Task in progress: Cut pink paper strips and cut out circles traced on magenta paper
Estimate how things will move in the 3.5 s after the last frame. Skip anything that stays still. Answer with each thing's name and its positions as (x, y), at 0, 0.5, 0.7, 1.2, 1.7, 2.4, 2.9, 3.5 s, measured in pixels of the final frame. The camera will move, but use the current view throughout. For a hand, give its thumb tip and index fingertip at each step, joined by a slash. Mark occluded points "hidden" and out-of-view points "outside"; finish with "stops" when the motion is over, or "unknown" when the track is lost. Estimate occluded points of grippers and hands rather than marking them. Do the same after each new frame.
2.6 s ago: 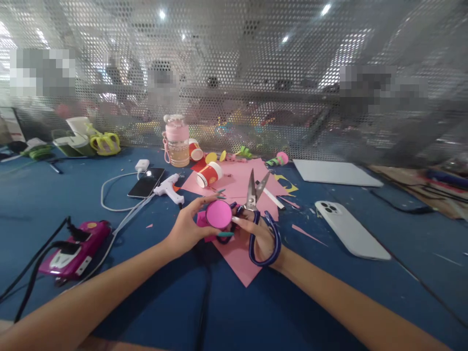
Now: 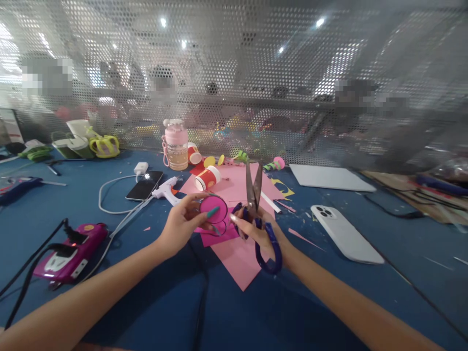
blue-handled scissors: (257, 216) (244, 231) (244, 234) stops
left hand: (215, 214)/(210, 198) (210, 209)/(197, 199) (212, 212)/(198, 210) (218, 219)/(212, 215) (219, 222)/(213, 215) stops
right hand: (230, 218)/(239, 219) (227, 224)/(231, 237) (225, 228)/(231, 240) (226, 228)/(230, 240) (226, 229)/(229, 241) (226, 227)/(231, 241) (227, 228)/(227, 241) (227, 229)/(225, 238)

